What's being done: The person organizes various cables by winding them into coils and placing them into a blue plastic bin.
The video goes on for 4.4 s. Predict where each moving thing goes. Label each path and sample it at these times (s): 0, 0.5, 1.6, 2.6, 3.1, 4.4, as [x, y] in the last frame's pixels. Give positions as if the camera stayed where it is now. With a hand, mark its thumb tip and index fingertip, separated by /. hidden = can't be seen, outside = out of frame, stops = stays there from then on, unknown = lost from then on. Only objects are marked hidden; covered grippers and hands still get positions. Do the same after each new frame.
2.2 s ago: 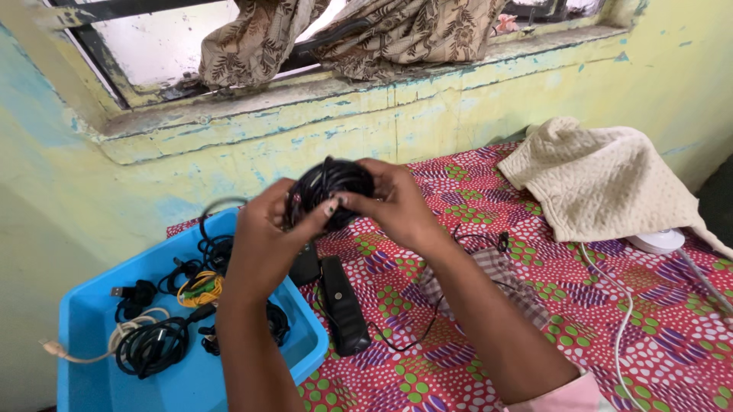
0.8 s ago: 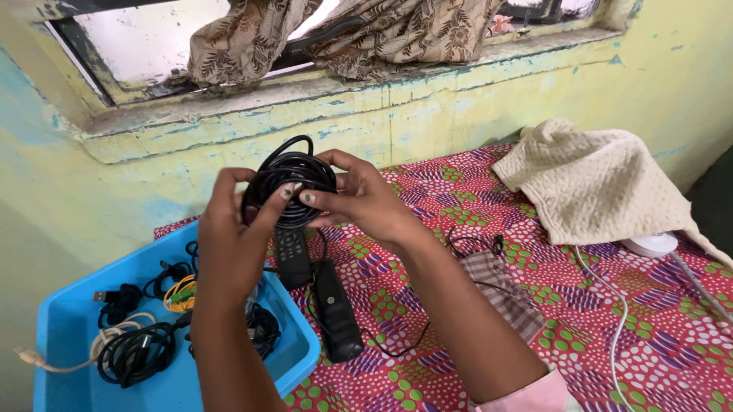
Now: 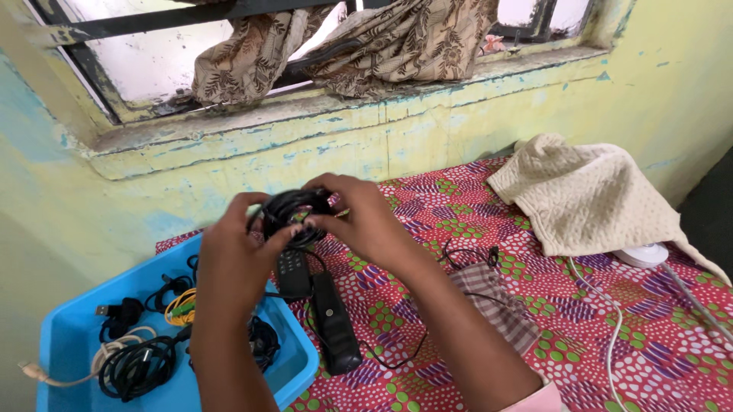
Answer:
long black coiled USB cable: [294, 216] [289, 208] [296, 216] [300, 213] [303, 186] [293, 221]
left hand: [293, 233]/[265, 210] [291, 211]/[277, 201] [292, 219]/[278, 223] [301, 220]/[265, 207] [307, 208]/[271, 196] [289, 218]/[259, 215]
right hand: [311, 223]/[306, 188] [308, 217]/[303, 186] [309, 219]/[312, 201] [310, 217]/[317, 198] [317, 195]/[309, 187] [301, 239]/[311, 197]

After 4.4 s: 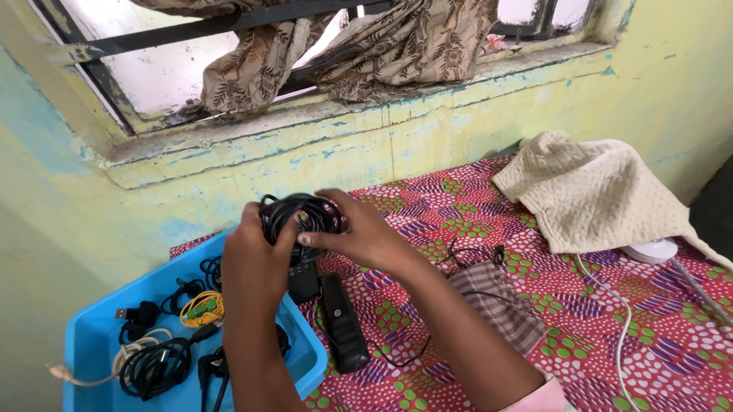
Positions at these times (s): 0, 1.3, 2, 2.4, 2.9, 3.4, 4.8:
long black coiled USB cable: [299, 221] [307, 220] [308, 236] [306, 226] [302, 227] [311, 225] [251, 196]
left hand: [295, 218]/[266, 215] [296, 207]/[309, 239] [300, 230]/[301, 254] [285, 207]/[298, 237] [235, 208]/[283, 232] [223, 196]/[242, 248] [220, 187]/[244, 221]
right hand: [307, 239]/[316, 197] [317, 220]/[309, 202] [324, 206]/[316, 226] [330, 188]/[316, 180] [309, 220]/[299, 217] [313, 212]/[313, 214] [287, 237]/[272, 245]

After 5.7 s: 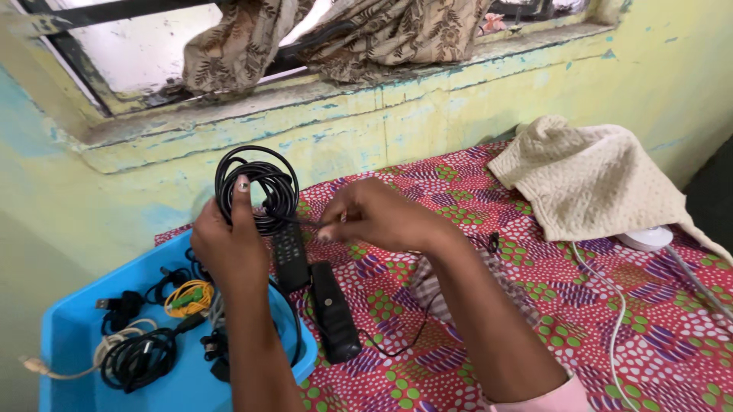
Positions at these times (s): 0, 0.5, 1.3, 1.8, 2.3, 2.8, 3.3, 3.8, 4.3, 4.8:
long black coiled USB cable: [258, 192] [302, 195] [321, 204] [330, 212] [321, 207] [323, 211] [317, 209] stops
left hand: [241, 180]/[244, 207] [292, 188]/[294, 198] [311, 191]/[300, 208] [323, 200]/[306, 216] [312, 199]/[302, 205] [314, 202]/[303, 213] [308, 202]/[292, 205] [309, 198]/[294, 205] [307, 192]/[290, 198] [303, 196]/[285, 207]
right hand: [324, 239]/[330, 236] [344, 194]/[332, 196] [333, 216]/[327, 205] [345, 225]/[333, 218] [348, 239]/[338, 222] [342, 242]/[335, 212] [339, 239]/[339, 233] [337, 239]/[328, 234] stops

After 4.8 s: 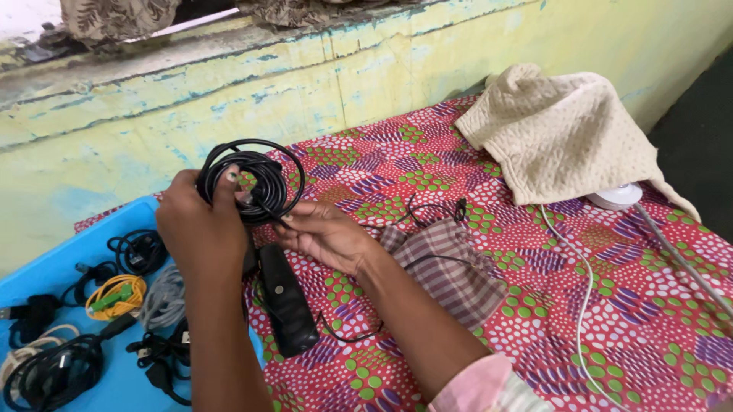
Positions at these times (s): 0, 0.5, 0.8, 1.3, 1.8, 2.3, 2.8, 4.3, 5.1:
long black coiled USB cable: [249, 183] [260, 184] [270, 188] [257, 203] [266, 198] [275, 191] [259, 192] [247, 166] [246, 178]
left hand: [232, 169]/[211, 184] [254, 177]/[256, 186] [256, 182]/[263, 216] [241, 198]/[248, 212] [241, 197]/[271, 212] [258, 187]/[273, 211] [240, 188]/[254, 210] [222, 173]/[217, 184] [225, 165]/[217, 183]
right hand: [290, 218]/[279, 215] [295, 211]/[280, 200] [297, 211]/[275, 200] [282, 231]/[273, 224] [297, 216]/[278, 198] [295, 212]/[279, 202] [294, 168]/[277, 170] [258, 180]/[270, 155] [255, 187]/[255, 161]

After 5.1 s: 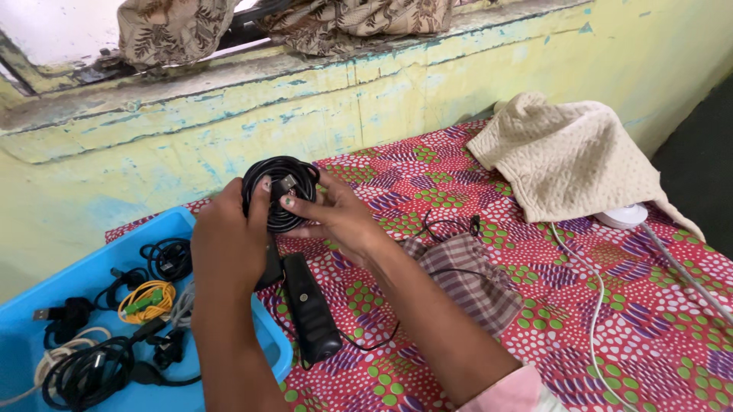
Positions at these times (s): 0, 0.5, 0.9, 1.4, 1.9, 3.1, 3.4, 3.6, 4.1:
long black coiled USB cable: [281, 193] [292, 195] [278, 192] [289, 184] [287, 193] [268, 182] [223, 166] [209, 168] [231, 169]
left hand: [265, 181]/[255, 197] [264, 188]/[264, 210] [277, 189]/[255, 225] [286, 189]/[270, 229] [289, 192]/[271, 224] [255, 175]/[262, 203] [199, 164]/[222, 189] [176, 169]/[209, 186] [193, 171]/[226, 181]
right hand: [289, 202]/[287, 178] [299, 204]/[294, 171] [289, 202]/[288, 181] [301, 195]/[298, 168] [299, 204]/[296, 163] [301, 186]/[302, 164] [286, 217]/[284, 227] [294, 200]/[292, 197] [296, 202]/[287, 190]

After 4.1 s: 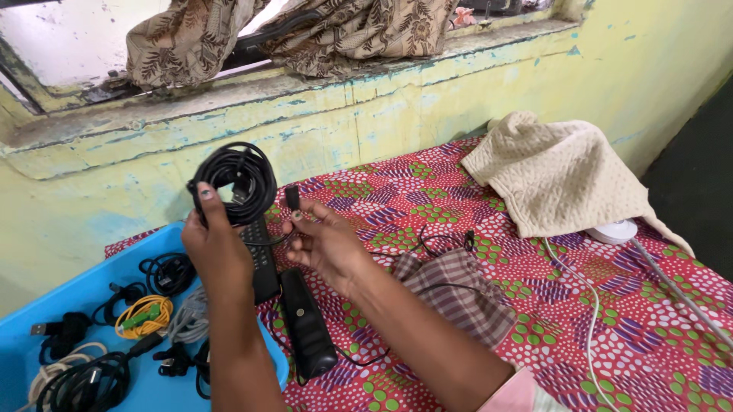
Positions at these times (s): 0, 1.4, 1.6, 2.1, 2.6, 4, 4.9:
long black coiled USB cable: [236, 184] [285, 214] [281, 214] [279, 222] [279, 217] [245, 212] [259, 183]
left hand: [200, 186]/[231, 196] [266, 198]/[261, 219] [259, 201]/[252, 217] [262, 209]/[258, 234] [263, 197]/[271, 223] [232, 198]/[233, 214] [242, 183]/[238, 182]
right hand: [298, 217]/[289, 205] [288, 224]/[281, 209] [322, 193]/[286, 194] [301, 221]/[294, 218] [296, 216]/[285, 201] [269, 204]/[274, 190] [327, 174]/[323, 182]

